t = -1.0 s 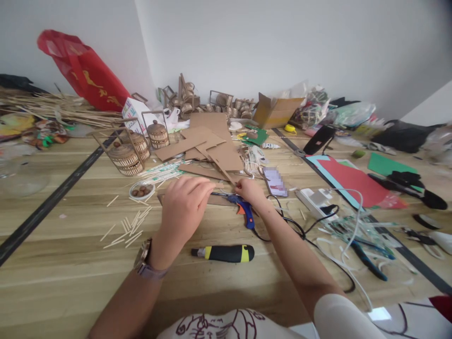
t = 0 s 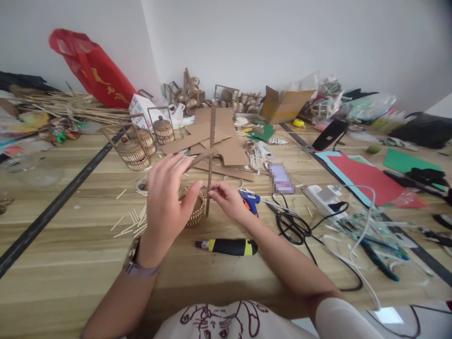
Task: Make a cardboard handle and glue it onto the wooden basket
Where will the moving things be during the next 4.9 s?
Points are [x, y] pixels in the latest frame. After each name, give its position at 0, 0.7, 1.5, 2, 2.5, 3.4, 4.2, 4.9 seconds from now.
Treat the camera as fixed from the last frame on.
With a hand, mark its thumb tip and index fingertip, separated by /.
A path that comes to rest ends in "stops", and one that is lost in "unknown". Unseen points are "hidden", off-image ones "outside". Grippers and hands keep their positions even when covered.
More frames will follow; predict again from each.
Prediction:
long cardboard strip: [211, 158] [211, 156] [221, 157] [219, 161] [222, 160] [216, 161] [214, 164] [223, 159]
round wooden basket with upright cardboard strip: [195, 217] [196, 214] [196, 212] [196, 211] [196, 211] [196, 212] [195, 207] [192, 204]
round wooden basket tier without handle: [193, 202] [193, 200] [193, 199] [194, 198] [194, 199] [194, 199] [193, 196] [153, 203]
right hand: [209, 192]/[208, 191] [208, 199]/[208, 197] [211, 203]/[210, 200] [211, 205]/[209, 201] [212, 205]/[211, 202] [208, 207]/[206, 204] [206, 209]/[206, 207] [207, 208]/[208, 208]

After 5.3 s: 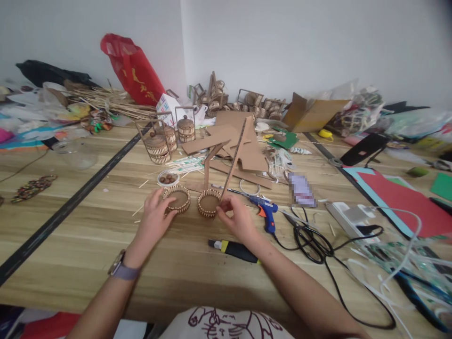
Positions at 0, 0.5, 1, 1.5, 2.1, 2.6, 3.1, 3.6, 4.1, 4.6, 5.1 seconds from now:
long cardboard strip: [234, 163] [225, 162] [221, 161] [215, 172] [215, 173] [213, 174] [222, 168] [230, 170] [239, 165] [225, 165] [219, 163]
left hand: [175, 207]/[176, 203] [212, 215]/[218, 214] [214, 212]/[214, 217] [214, 212]/[211, 220] [212, 215]/[211, 220] [214, 214]/[211, 219] [215, 215]/[214, 220] [211, 217]/[218, 209] [212, 217]/[220, 214] [214, 217]/[218, 215] [215, 215]/[217, 216]
right hand: [219, 209]/[221, 208] [218, 208]/[219, 207] [224, 210]/[224, 207] [267, 227]/[266, 219] [268, 228]/[269, 220] [266, 227]/[271, 218] [230, 221]/[228, 212] [220, 213]/[218, 216] stops

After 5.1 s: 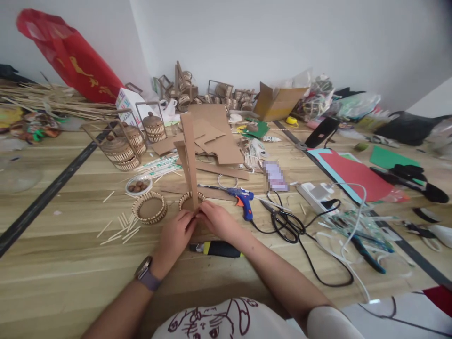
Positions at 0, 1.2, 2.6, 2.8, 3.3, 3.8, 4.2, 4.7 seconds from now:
long cardboard strip: [191, 162] [195, 161] [217, 156] [210, 162] [200, 189] stops
blue hot glue gun: [243, 198] [243, 198] [243, 198] [243, 198] [236, 194] [247, 192] [240, 203] [232, 215]
right hand: [199, 215]/[199, 218] [201, 213]/[202, 217] [210, 206]/[213, 210] [220, 200]/[224, 204] [234, 198]/[240, 199] [244, 202]/[250, 203] [234, 216]/[239, 217] [225, 226]/[224, 224]

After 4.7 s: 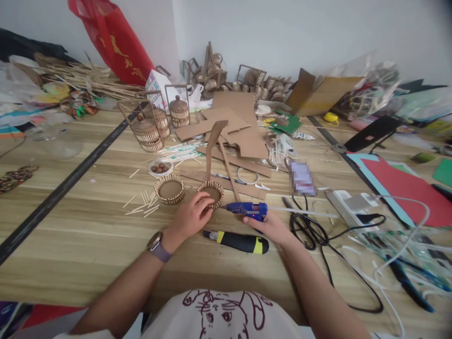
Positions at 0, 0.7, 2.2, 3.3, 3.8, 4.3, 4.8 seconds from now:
blue hot glue gun: [251, 210] [247, 213] [245, 216] stops

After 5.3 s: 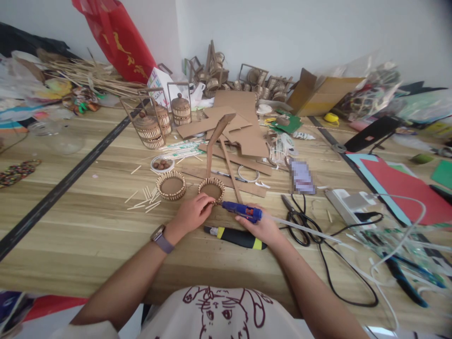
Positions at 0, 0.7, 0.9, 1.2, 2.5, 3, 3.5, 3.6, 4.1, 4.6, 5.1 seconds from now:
blue hot glue gun: [246, 213] [246, 212] [248, 213] [245, 214] [243, 215] [244, 215] [244, 214] [244, 214] [244, 215] [265, 192] [273, 192]
right hand: [235, 216]/[238, 215] [235, 214]/[242, 217] [237, 216]/[243, 217] [235, 218]/[242, 220] [234, 218]/[241, 220] [234, 217]/[242, 220] [234, 217]/[242, 219] [234, 217]/[241, 219] [233, 217]/[241, 219] [257, 193]/[254, 196] [272, 203]/[271, 195]

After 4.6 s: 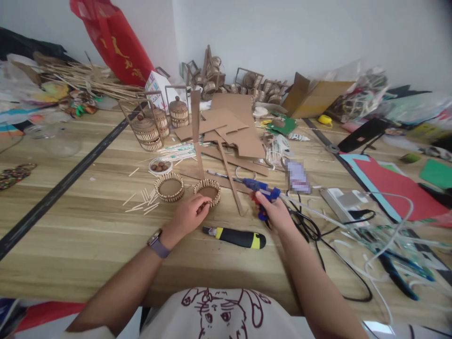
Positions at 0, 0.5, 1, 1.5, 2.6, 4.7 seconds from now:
long cardboard strip: [230, 176] [230, 176] [230, 176] [230, 176] [271, 181] [231, 152]
blue hot glue gun: [262, 192] [270, 192] [272, 197] stops
right hand: [254, 193]/[252, 196] [269, 203]/[268, 194] [271, 211]/[272, 198] [271, 213]/[275, 198] [238, 204]/[241, 202] [219, 201]/[216, 203]

